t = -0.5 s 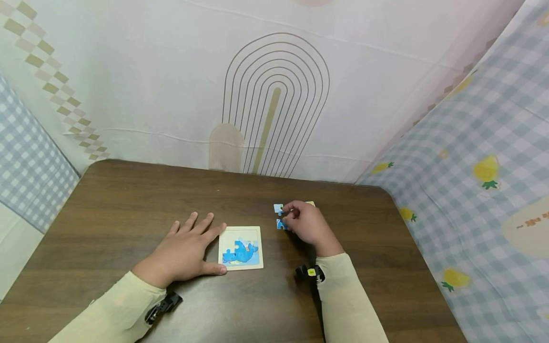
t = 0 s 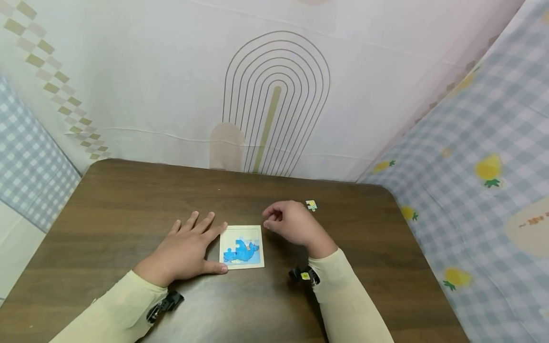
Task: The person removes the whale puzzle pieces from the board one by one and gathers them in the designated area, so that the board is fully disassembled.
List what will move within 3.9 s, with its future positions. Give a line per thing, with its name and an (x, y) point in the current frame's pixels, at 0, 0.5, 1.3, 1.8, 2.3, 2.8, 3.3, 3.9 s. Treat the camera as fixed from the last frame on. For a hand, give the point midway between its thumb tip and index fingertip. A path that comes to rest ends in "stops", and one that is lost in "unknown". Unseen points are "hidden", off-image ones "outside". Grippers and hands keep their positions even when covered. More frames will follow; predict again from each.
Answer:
blue whale back puzzle piece: (241, 246) (241, 246) (240, 246) (240, 246) (241, 246) (239, 246) (243, 248) (255, 244)
right hand: (268, 221) (253, 243) (246, 243) (245, 243) (246, 242) (241, 242) (246, 241) (262, 237)

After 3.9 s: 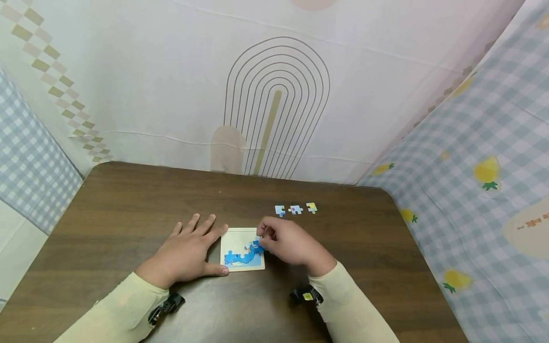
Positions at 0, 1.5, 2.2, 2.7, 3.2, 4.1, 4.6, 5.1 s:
blue whale back puzzle piece: (256, 246) (299, 225) stops
right hand: (262, 239) (303, 219) (304, 220) (303, 218) (291, 218) (257, 243) (254, 245) (254, 246)

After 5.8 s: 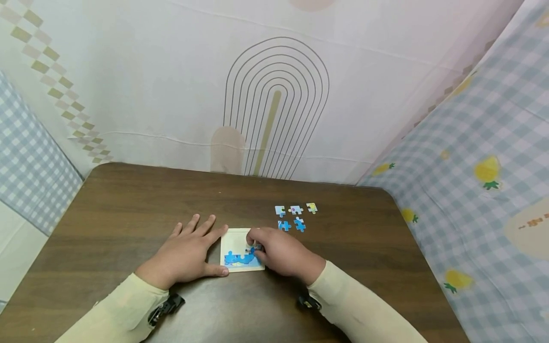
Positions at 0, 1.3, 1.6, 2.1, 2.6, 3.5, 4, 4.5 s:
whale tail puzzle piece: (253, 249) (261, 245) (269, 239) (283, 232) (303, 224) (315, 223) stops
right hand: (253, 248) (265, 240) (272, 234) (286, 228) (307, 218) (320, 216) stops

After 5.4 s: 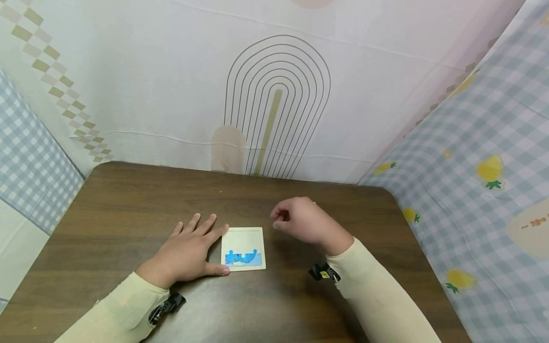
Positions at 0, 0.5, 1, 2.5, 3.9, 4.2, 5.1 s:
whale chin corner puzzle piece: (231, 258) (231, 258) (231, 258) (231, 258) (240, 256) (250, 251) (287, 243)
right hand: (277, 223) (246, 243) (240, 255) (234, 256) (245, 246) (253, 242) (289, 233)

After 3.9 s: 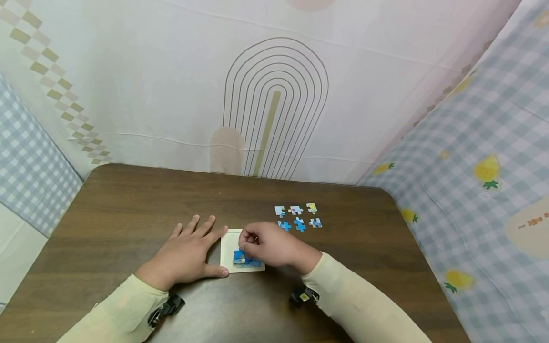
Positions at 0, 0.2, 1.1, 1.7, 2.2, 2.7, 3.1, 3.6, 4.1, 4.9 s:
whale chin corner puzzle piece: (239, 257) (249, 252) (287, 244) stops
right hand: (244, 247) (252, 243) (288, 234) (289, 234) (289, 232) (274, 237) (257, 247) (244, 256) stops

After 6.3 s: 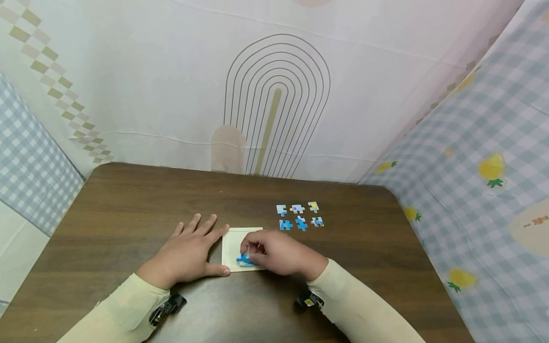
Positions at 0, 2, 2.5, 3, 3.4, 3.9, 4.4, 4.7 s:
whale belly edge puzzle piece: (244, 260) (307, 240) stops
right hand: (249, 254) (309, 233) (309, 233) (309, 232) (297, 234) (270, 248) (259, 257) (258, 258)

